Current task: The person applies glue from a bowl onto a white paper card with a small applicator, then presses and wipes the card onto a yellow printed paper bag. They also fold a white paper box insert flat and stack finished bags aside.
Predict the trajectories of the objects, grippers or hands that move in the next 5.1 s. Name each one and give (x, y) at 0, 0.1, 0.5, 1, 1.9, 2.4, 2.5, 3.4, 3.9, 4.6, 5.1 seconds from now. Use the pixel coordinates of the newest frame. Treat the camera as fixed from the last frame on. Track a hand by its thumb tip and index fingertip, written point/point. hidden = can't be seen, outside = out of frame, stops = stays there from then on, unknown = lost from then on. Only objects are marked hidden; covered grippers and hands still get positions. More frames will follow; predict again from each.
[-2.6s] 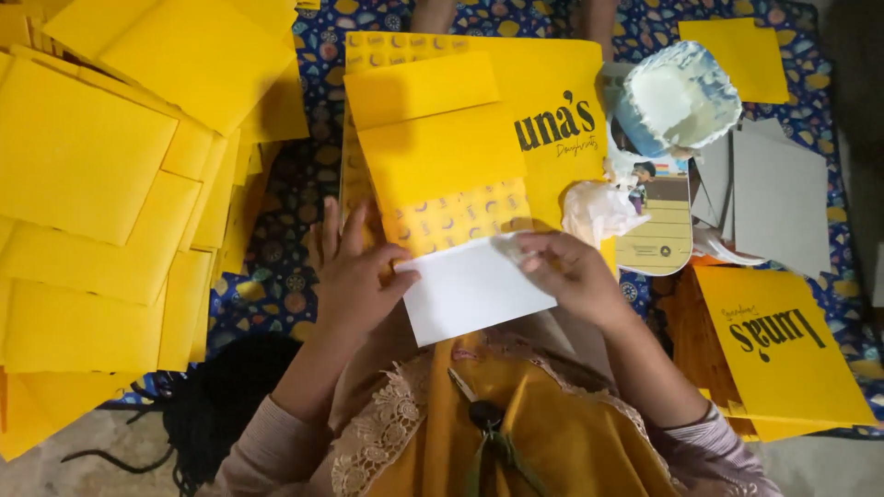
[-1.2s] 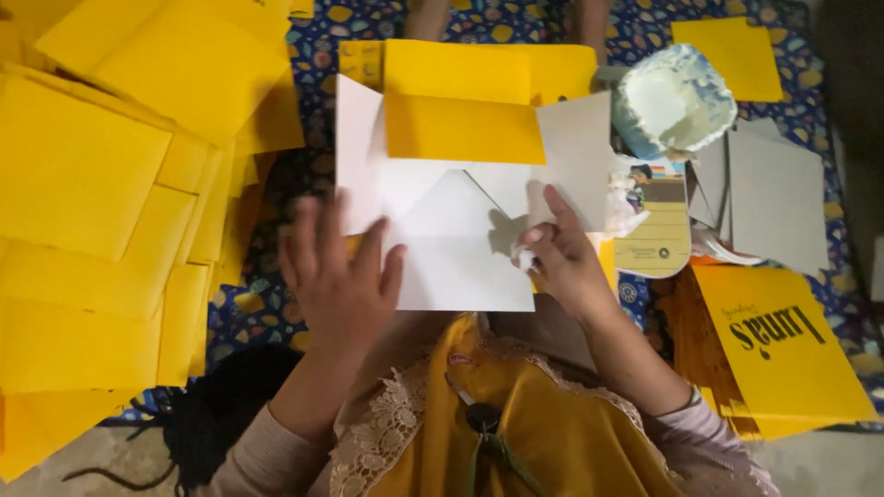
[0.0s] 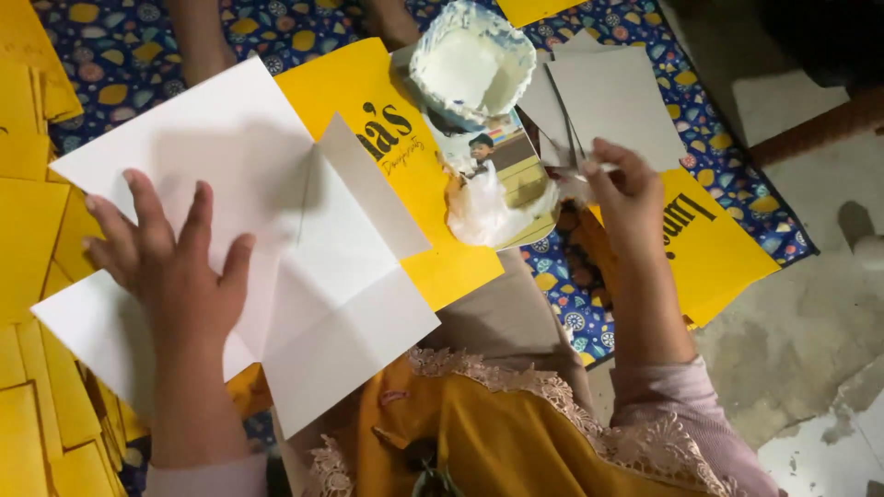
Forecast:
yellow and white folding paper box: (269, 248) (262, 248) (272, 259) (279, 254) (277, 260) (277, 260) (277, 260) (277, 260) (277, 260) (293, 276) (328, 333)
grey cardboard square: (617, 110) (617, 110) (617, 110) (617, 110) (617, 110) (617, 110) (617, 110) (617, 110) (617, 110) (620, 124) (180, 280)
small crumpled white tissue: (577, 179) (561, 200) (494, 284) (559, 225) (538, 225) stops
left hand: (249, 236)/(214, 189) (292, 251)/(258, 203) (480, 313)/(483, 297) (410, 313)/(410, 278) (418, 287)/(412, 264) (396, 278)/(403, 281) (400, 274)/(405, 283) (478, 357)/(453, 239) (494, 381)/(479, 377) (247, 319)/(209, 273) (188, 331)/(159, 303)
right hand: (586, 168)/(592, 149) (584, 181)/(575, 163) (576, 241)/(499, 237) (679, 195)/(619, 155) (564, 286)/(454, 233) (545, 333)/(459, 253) (535, 320)/(469, 240) (492, 384)/(462, 247) (616, 204)/(630, 182) (647, 188)/(630, 175) (343, 297)/(323, 294)

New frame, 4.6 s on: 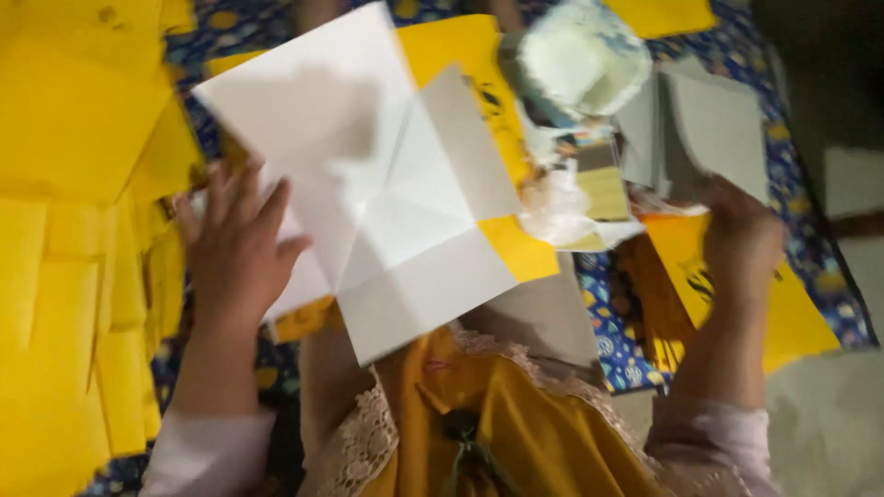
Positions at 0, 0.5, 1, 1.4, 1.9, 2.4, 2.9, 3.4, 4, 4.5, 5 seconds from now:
yellow and white folding paper box: (366, 207) (381, 273) (332, 192) (336, 194) (341, 194) (341, 195) (336, 191) (334, 187) (351, 184) (360, 190) (357, 190)
grey cardboard square: (718, 138) (284, 173) (347, 189) (351, 191) (355, 190) (354, 190) (345, 190) (344, 186) (355, 185) (359, 191) (359, 192)
glue-covered applicator brush: (587, 104) (587, 104) (587, 104) (587, 104) (587, 104) (587, 104) (587, 104) (587, 104) (587, 104) (607, 93) (651, 51)
left hand: (308, 239)/(284, 186) (247, 238)/(228, 205) (315, 241)/(292, 201) (313, 238)/(291, 200) (317, 241)/(296, 201) (311, 234)/(302, 198) (352, 222)/(361, 211) (349, 228)/(363, 206) (367, 242)/(388, 208) (364, 250)/(390, 218) (358, 249)/(377, 215)
right hand: (726, 210)/(713, 193) (425, 233)/(404, 227) (437, 199)/(414, 188) (428, 208)/(416, 186) (433, 211)/(419, 187) (433, 211)/(420, 186) (430, 209)/(417, 183) (427, 204)/(415, 181) (516, 177)/(514, 153) (628, 93)/(621, 86) (708, 31)/(695, 32)

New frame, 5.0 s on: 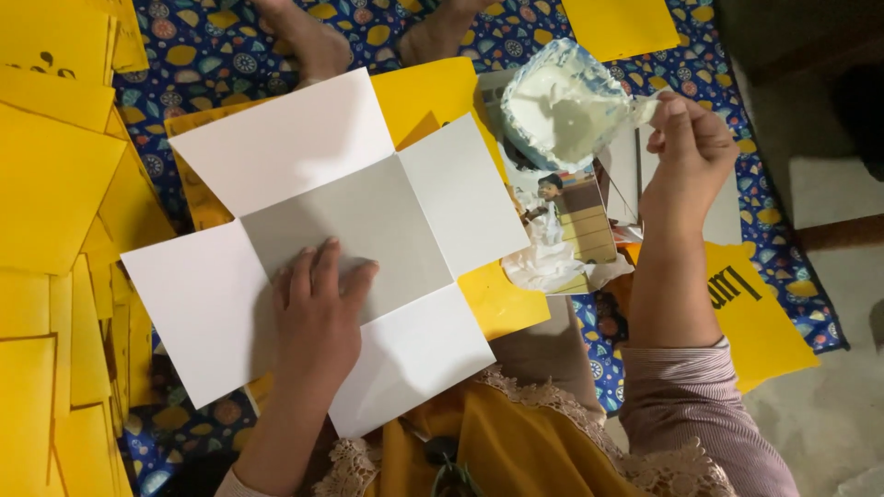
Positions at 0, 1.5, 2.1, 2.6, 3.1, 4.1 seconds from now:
yellow and white folding paper box: (348, 248) (349, 246) (350, 247) (359, 241) (364, 238) (366, 237)
grey cardboard square: (348, 246) (349, 246) (350, 247) (359, 241) (364, 238) (367, 239)
glue-covered applicator brush: (622, 113) (421, 202) (438, 255) (401, 245) (370, 194) (345, 255)
left hand: (347, 301)/(366, 267) (344, 280)/(351, 259) (342, 280)/(319, 249) (326, 290)/(324, 247) (332, 287)/(303, 235) (329, 300)/(265, 201)
right hand: (672, 104)/(660, 104) (450, 204)/(450, 207) (461, 241)/(450, 249) (408, 208)/(400, 216) (387, 177)/(384, 182) (348, 212)/(347, 224)

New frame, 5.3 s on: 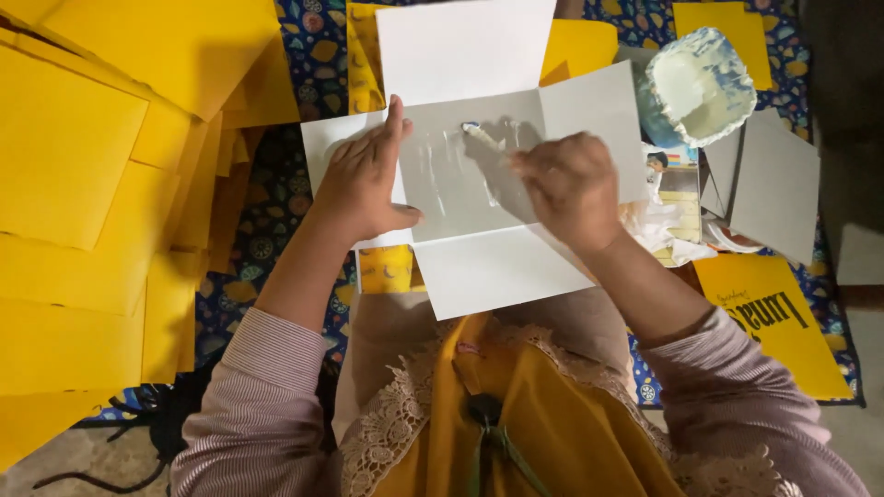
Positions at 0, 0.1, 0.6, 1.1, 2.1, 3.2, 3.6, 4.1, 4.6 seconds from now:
yellow and white folding paper box: (478, 166) (476, 166) (481, 168) (477, 168) (476, 168) (468, 168) (467, 166) (461, 175) (465, 174)
grey cardboard square: (478, 166) (476, 166) (481, 168) (477, 168) (476, 168) (467, 168) (465, 167) (437, 177) (434, 176)
glue-covered applicator brush: (496, 148) (481, 158) (496, 219) (453, 178) (700, 136) stops
left hand: (412, 218)/(394, 101) (413, 218)/(394, 100) (412, 219)/(399, 102) (415, 216)/(392, 101) (408, 219)/(389, 106) (403, 222)/(371, 106) (401, 224)/(376, 108) (404, 226)/(380, 111) (258, 166)/(223, 120)
right hand: (518, 167)/(513, 163) (495, 191)/(497, 189) (517, 250)/(514, 251) (474, 216)/(471, 213) (717, 170)/(767, 130) (555, 193)/(606, 123) (580, 138)/(553, 105) (489, 186)/(495, 123) (466, 186)/(486, 128)

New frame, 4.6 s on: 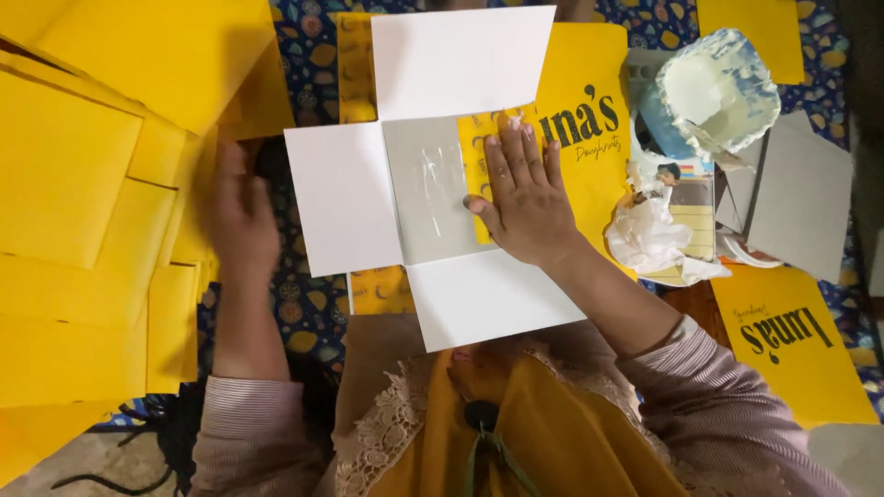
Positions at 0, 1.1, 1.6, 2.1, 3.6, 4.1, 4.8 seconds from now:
yellow and white folding paper box: (467, 185) (460, 182) (456, 184) (463, 190) (462, 195) (460, 196) (461, 203)
glue-covered applicator brush: (716, 148) (716, 148) (716, 148) (716, 148) (699, 92) (555, 88) outside
left hand: (261, 184)/(225, 141) (463, 189)/(458, 141) (467, 200)/(456, 136) (481, 202)/(465, 142) (506, 211)/(464, 140) (507, 215)/(467, 146) (505, 215)/(465, 147)
right hand: (467, 199)/(487, 138) (476, 208)/(481, 135) (466, 188)/(484, 117) (658, 174)/(714, 128) (755, 88)/(749, 85) (579, 68)/(575, 63) outside

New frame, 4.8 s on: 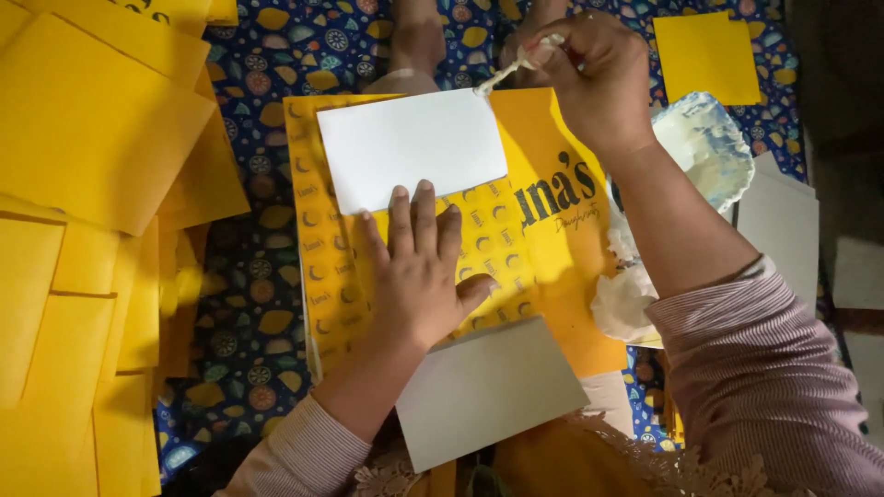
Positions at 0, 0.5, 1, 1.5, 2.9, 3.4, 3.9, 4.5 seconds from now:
glue-covered applicator brush: (517, 66) (414, 87) (332, 105) (350, 201) (508, 41) (508, 141) (532, 157) (483, 71)
right hand: (535, 44)/(534, 46) (432, 69)/(423, 68) (345, 87)/(332, 89) (374, 189)/(357, 192) (528, 19)/(524, 26) (533, 161)/(528, 155) (565, 153)/(556, 152) (502, 47)/(496, 52)

